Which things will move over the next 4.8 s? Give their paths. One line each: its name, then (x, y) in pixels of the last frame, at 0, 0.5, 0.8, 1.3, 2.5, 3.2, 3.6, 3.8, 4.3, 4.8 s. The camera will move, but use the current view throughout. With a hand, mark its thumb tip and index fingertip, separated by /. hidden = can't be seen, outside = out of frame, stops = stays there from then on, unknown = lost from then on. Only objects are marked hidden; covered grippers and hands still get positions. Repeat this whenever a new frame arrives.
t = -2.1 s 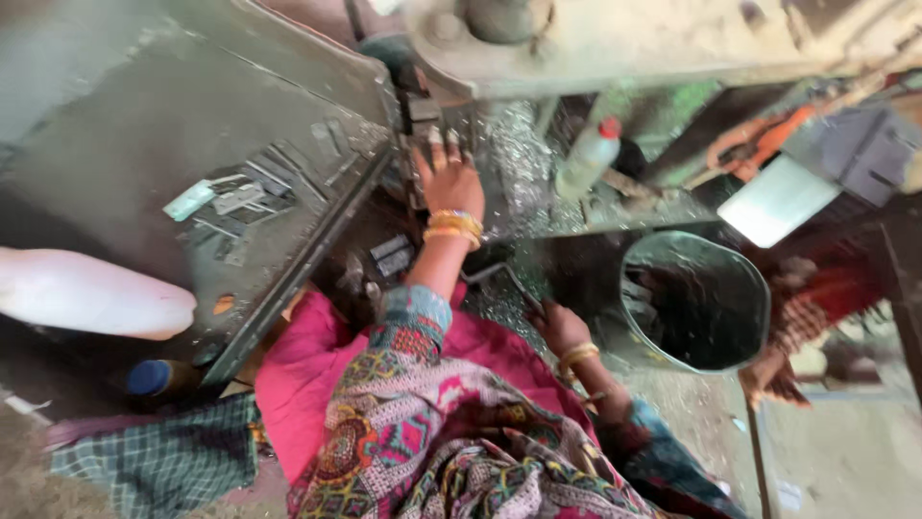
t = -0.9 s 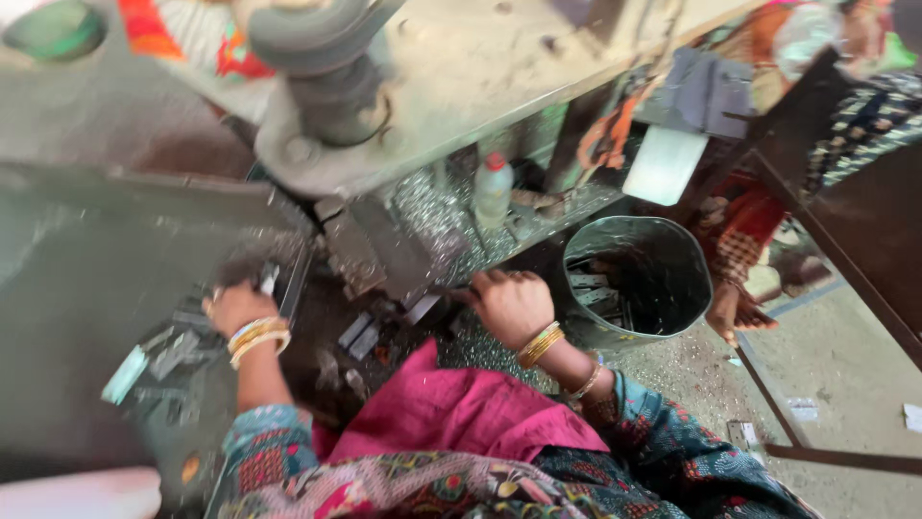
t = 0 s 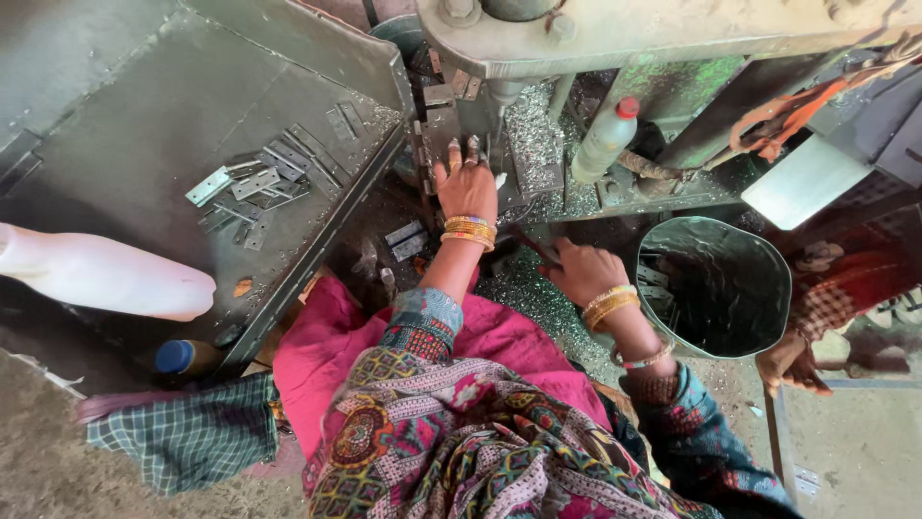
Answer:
bent metal lever handle: (537, 249) (538, 264) (546, 270) (537, 257) (529, 241) (535, 261) (535, 266) (536, 262) (535, 255) (540, 247)
small steel hinge: (480, 150) (480, 141) (487, 139) (471, 105) (476, 156) (471, 135) (473, 136) (470, 132) (463, 116) hidden
left hand: (489, 172)/(480, 162) (483, 163)/(478, 149) (481, 163)/(480, 145) (477, 134)/(476, 117) (486, 183)/(476, 169) (478, 159)/(472, 147) (479, 160)/(474, 146) (483, 162)/(477, 143) (473, 154)/(470, 138) (453, 137)/(440, 120)
right hand: (547, 272)/(567, 259) (546, 285)/(564, 287) (547, 293)/(563, 294) (542, 280)/(558, 277) (545, 246)/(563, 226) (540, 278)/(557, 279) (542, 285)/(556, 286) (539, 284)/(559, 285) (547, 286)/(561, 283) (558, 264)/(574, 249)

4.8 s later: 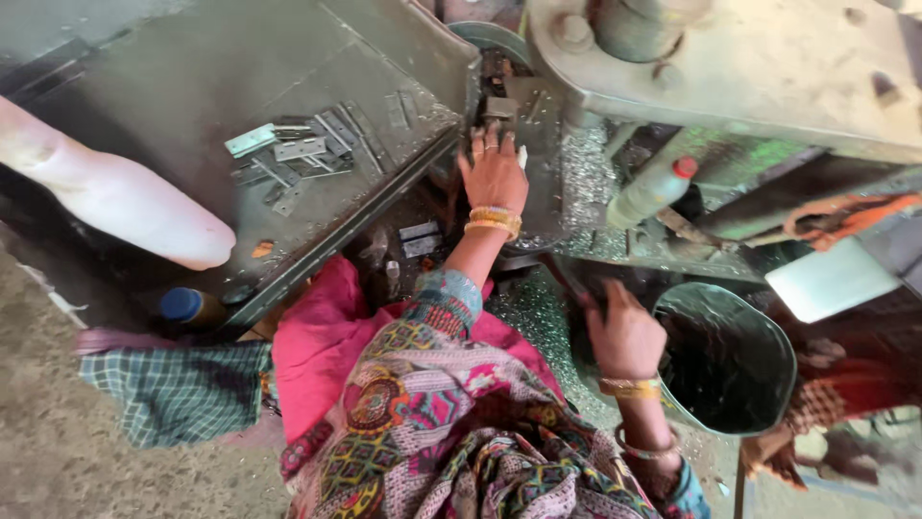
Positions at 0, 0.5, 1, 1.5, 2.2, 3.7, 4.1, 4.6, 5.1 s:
bent metal lever handle: (568, 283) (556, 265) (562, 272) (559, 267) (552, 261) (540, 298) (539, 304) (552, 302) (589, 265)
small steel hinge: (401, 110) (401, 101) (405, 128) (403, 100) (512, 161) (518, 145) (515, 147) (537, 175) (562, 206)
left hand: (507, 156)/(499, 138) (395, 115)/(379, 99) (403, 152)/(391, 132) (408, 145)/(406, 107) (497, 167)/(497, 141) (512, 173)/(513, 160) (510, 168)/(512, 152) (514, 169)/(515, 155) (530, 222)/(520, 203)
right hand: (583, 304)/(601, 293) (574, 278)/(594, 285) (576, 286)/(597, 290) (575, 289)/(595, 288) (564, 281)/(588, 282) (541, 323)/(556, 324) (540, 322)/(558, 327) (541, 323)/(558, 327) (575, 270)/(595, 269)

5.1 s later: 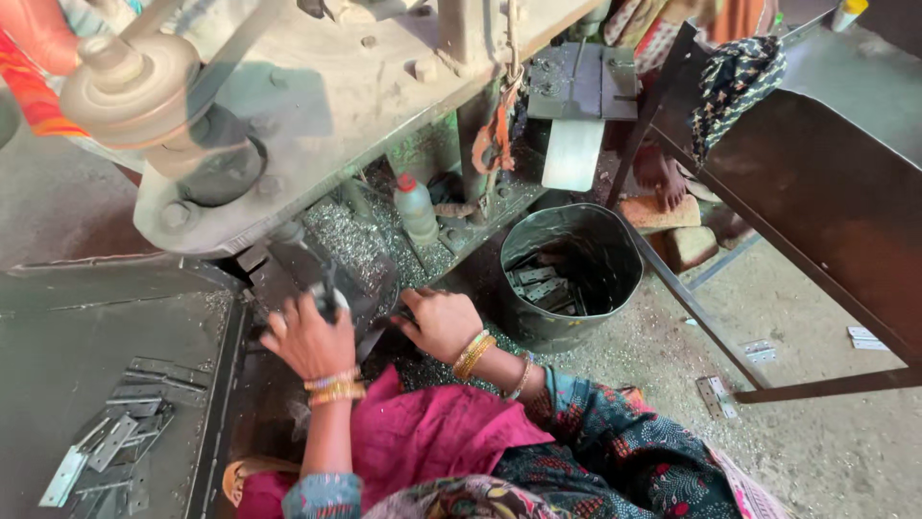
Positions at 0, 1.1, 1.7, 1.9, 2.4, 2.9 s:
bent metal lever handle: (399, 306) (399, 317) (408, 334) (423, 337) (402, 342) (455, 289)
small steel hinge: (323, 296) (326, 278) (303, 280) (303, 273) (274, 281) hidden
left hand: (346, 303)/(326, 296) (336, 293)/(327, 281) (314, 292)/(307, 289) (307, 291)/(304, 286) (296, 297)/(286, 275) (267, 332)/(238, 327)
right hand: (393, 317)/(411, 300) (406, 337)/(423, 317) (424, 350)/(437, 334) (431, 353)/(447, 341) (419, 358)/(435, 349) (509, 293)/(518, 240)

